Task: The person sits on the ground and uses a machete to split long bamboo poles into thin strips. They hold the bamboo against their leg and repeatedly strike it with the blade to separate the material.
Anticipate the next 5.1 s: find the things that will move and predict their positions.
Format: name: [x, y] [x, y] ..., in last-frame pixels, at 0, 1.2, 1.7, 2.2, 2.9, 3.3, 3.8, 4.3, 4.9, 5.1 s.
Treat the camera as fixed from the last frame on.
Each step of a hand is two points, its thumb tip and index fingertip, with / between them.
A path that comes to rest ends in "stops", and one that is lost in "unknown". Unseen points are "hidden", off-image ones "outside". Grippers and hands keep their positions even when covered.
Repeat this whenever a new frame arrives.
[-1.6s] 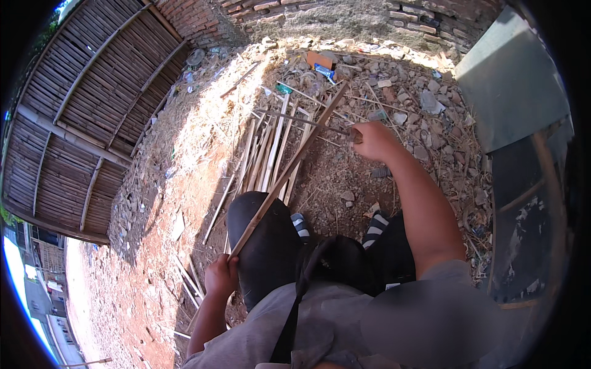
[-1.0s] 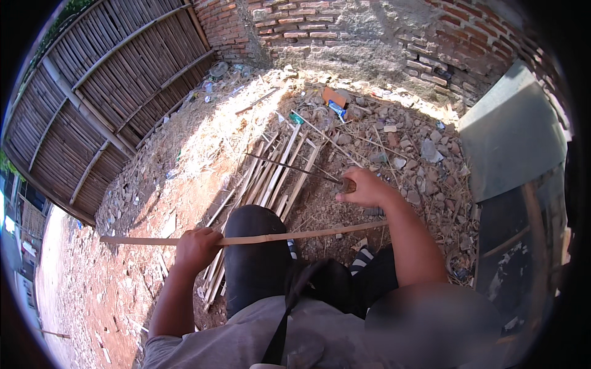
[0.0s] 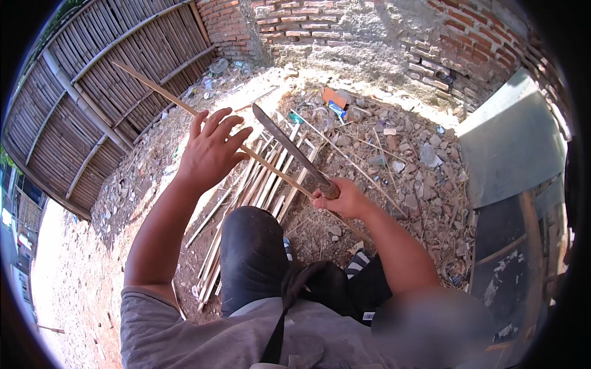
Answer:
machete with wooden handle: [295, 151] [314, 126] [290, 151] [279, 190] [272, 207] [268, 219] [280, 200] [281, 198] [315, 158] [303, 165]
long bamboo strip: [242, 147] [281, 59] [288, 118] [270, 195] [280, 210] [283, 210] [286, 210] [286, 207] stops
left hand: [241, 156]/[244, 134] [273, 151]/[276, 167] [236, 201]/[226, 213] [224, 271]/[216, 281] [226, 276]/[216, 282] [226, 275]/[216, 281] [225, 272]/[213, 277] stops
right hand: [314, 204]/[318, 196] [344, 169]/[352, 163] [330, 185]/[339, 178] [315, 213]/[319, 204] [318, 218]/[318, 204] [316, 222]/[315, 207] [326, 210]/[326, 202] [326, 209]/[330, 203] [339, 193]/[345, 187] [335, 196]/[340, 187]

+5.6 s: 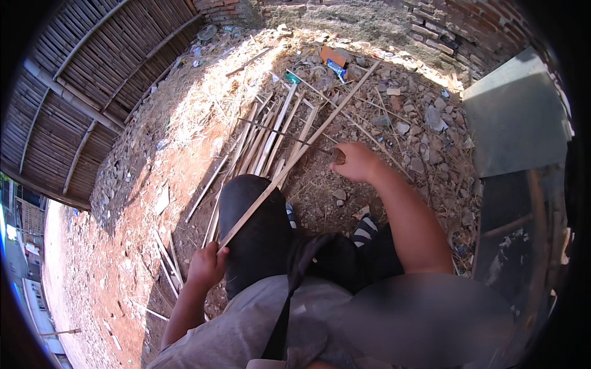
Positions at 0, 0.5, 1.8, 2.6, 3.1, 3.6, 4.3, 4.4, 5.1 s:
machete with wooden handle: [291, 137] [291, 141] [269, 180] [277, 161] [296, 133] [298, 129] [276, 179] [288, 147] [295, 133]
right hand: [331, 168]/[336, 159] [329, 169]/[333, 161] [321, 189]/[323, 177] [322, 182]/[323, 166] [335, 165]/[336, 157] [334, 163]/[337, 155] [328, 184]/[331, 171] [333, 172]/[338, 161] [336, 164]/[338, 155]

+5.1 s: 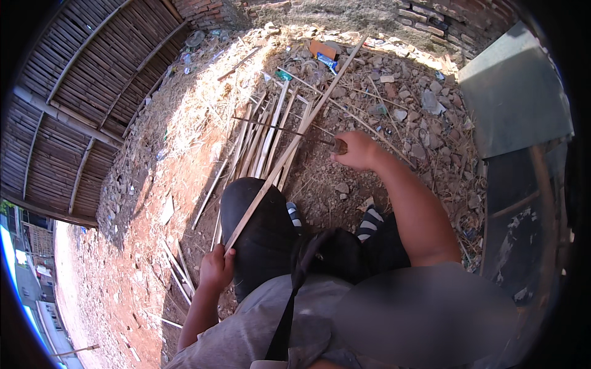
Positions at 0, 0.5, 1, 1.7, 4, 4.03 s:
machete with wooden handle: [289, 131] [270, 170] [268, 167] [268, 167] [273, 152] [269, 162]
right hand: [333, 159]/[335, 149] [323, 176]/[325, 166] [322, 175]/[322, 165] [321, 177]/[321, 165] [323, 170]/[326, 160] [320, 175]/[323, 164]

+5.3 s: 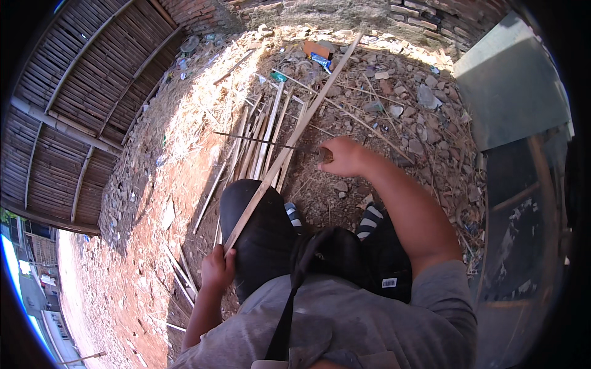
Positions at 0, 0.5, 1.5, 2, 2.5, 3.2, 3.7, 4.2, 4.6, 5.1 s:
machete with wooden handle: [272, 143] [288, 131] [263, 171] [288, 130] [281, 139] [283, 135] [276, 142] [289, 118] [275, 150] [265, 177]
right hand: [322, 167]/[323, 157] [332, 157]/[334, 144] [317, 179]/[316, 167] [333, 159]/[334, 147] [330, 160]/[333, 149] [326, 162]/[330, 154] [326, 163]/[327, 153] [333, 148]/[336, 137] [326, 162]/[325, 150] [322, 174]/[322, 165]

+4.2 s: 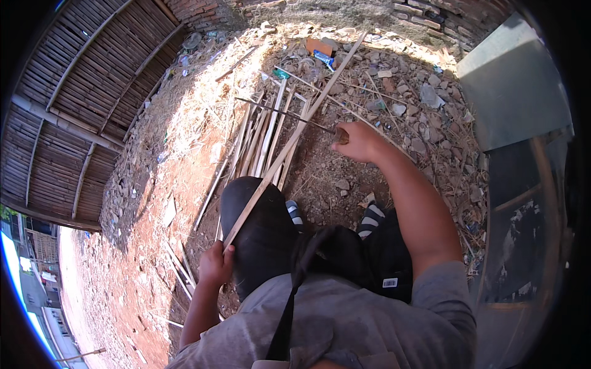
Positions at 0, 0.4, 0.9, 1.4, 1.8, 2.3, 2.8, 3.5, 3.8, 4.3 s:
machete with wooden handle: [292, 115] [277, 148] [267, 174] [286, 129] [277, 151] [273, 156] [275, 158] [271, 170] [285, 127] [295, 115]
right hand: [336, 147]/[339, 136] [328, 160]/[327, 148] [325, 172]/[325, 163] [334, 155]/[334, 144] [328, 164]/[330, 156] [329, 167]/[328, 159] [332, 165]/[331, 157] [325, 170]/[327, 161] [331, 154]/[333, 144] [334, 148]/[338, 141]

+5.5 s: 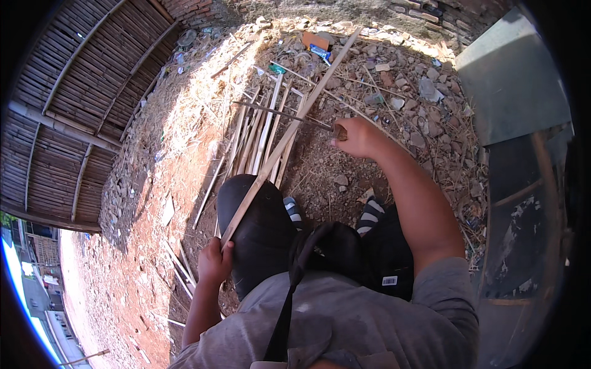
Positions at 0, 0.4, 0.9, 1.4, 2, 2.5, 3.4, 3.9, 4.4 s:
machete with wooden handle: [290, 116] [262, 167] [282, 128] [290, 117] [268, 147] [255, 169] [279, 127] [293, 117] [263, 152]
right hand: [333, 145]/[336, 135] [315, 170]/[318, 161] [330, 151]/[333, 138] [333, 145]/[336, 135] [320, 159]/[322, 149] [311, 174]/[313, 163] [329, 149]/[332, 138] [333, 145]/[337, 135] [321, 159]/[320, 148]

